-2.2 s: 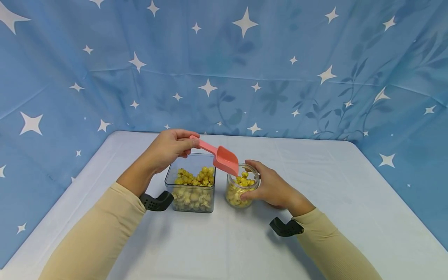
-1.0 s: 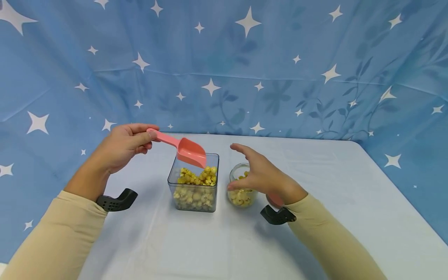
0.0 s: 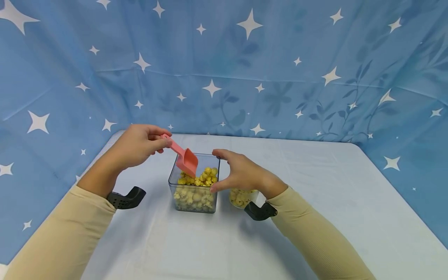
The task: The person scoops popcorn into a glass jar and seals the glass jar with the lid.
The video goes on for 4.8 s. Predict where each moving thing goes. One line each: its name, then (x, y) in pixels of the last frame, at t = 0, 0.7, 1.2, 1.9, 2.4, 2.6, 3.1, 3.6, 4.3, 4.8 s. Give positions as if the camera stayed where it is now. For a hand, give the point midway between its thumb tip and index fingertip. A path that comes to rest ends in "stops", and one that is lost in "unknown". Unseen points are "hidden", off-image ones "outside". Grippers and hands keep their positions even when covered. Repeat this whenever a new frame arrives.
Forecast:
pink plastic scoop: (184, 159) (190, 167) (190, 168) (190, 168) (193, 168) (196, 172) (197, 172) (199, 171) (194, 166) (191, 163)
scoopful of yellow popcorn: hidden hidden hidden hidden hidden hidden hidden (207, 178) (205, 170) (204, 168)
left hand: (175, 139) (189, 149) (186, 150) (189, 155) (189, 156) (193, 157) (194, 161) (192, 157) (178, 152) (172, 151)

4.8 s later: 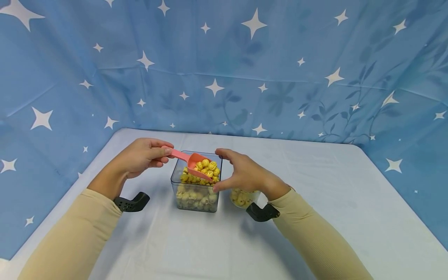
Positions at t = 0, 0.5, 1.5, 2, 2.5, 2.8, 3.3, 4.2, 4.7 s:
pink plastic scoop: (193, 162) (193, 161) (198, 150) (217, 153) (225, 158) (228, 159) (229, 160) (202, 143) (186, 159)
scoopful of yellow popcorn: (206, 167) (206, 165) (212, 154) (231, 159) (238, 164) (241, 167) (250, 177) stops
left hand: (175, 150) (174, 152) (176, 140) (195, 142) (205, 145) (209, 146) (213, 145) (176, 126) (171, 140)

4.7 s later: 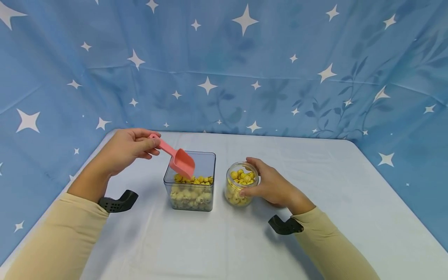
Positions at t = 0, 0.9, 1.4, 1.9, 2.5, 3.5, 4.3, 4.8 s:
pink plastic scoop: (177, 159) (189, 167) stops
round brown jar lid: (277, 199) (277, 199) (277, 199) (277, 199) (282, 190) (283, 172) (259, 168) (252, 170)
left hand: (163, 140) (170, 141) (214, 155) (245, 164) (253, 168) (247, 176) stops
right hand: (246, 175) (272, 178) (281, 184) (282, 189) (282, 192) (275, 178) (246, 166) (241, 167)

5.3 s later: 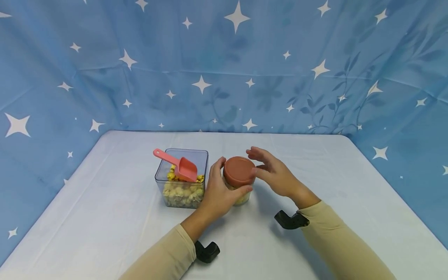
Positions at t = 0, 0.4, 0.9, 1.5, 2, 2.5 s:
right hand: (252, 161) (245, 181) stops

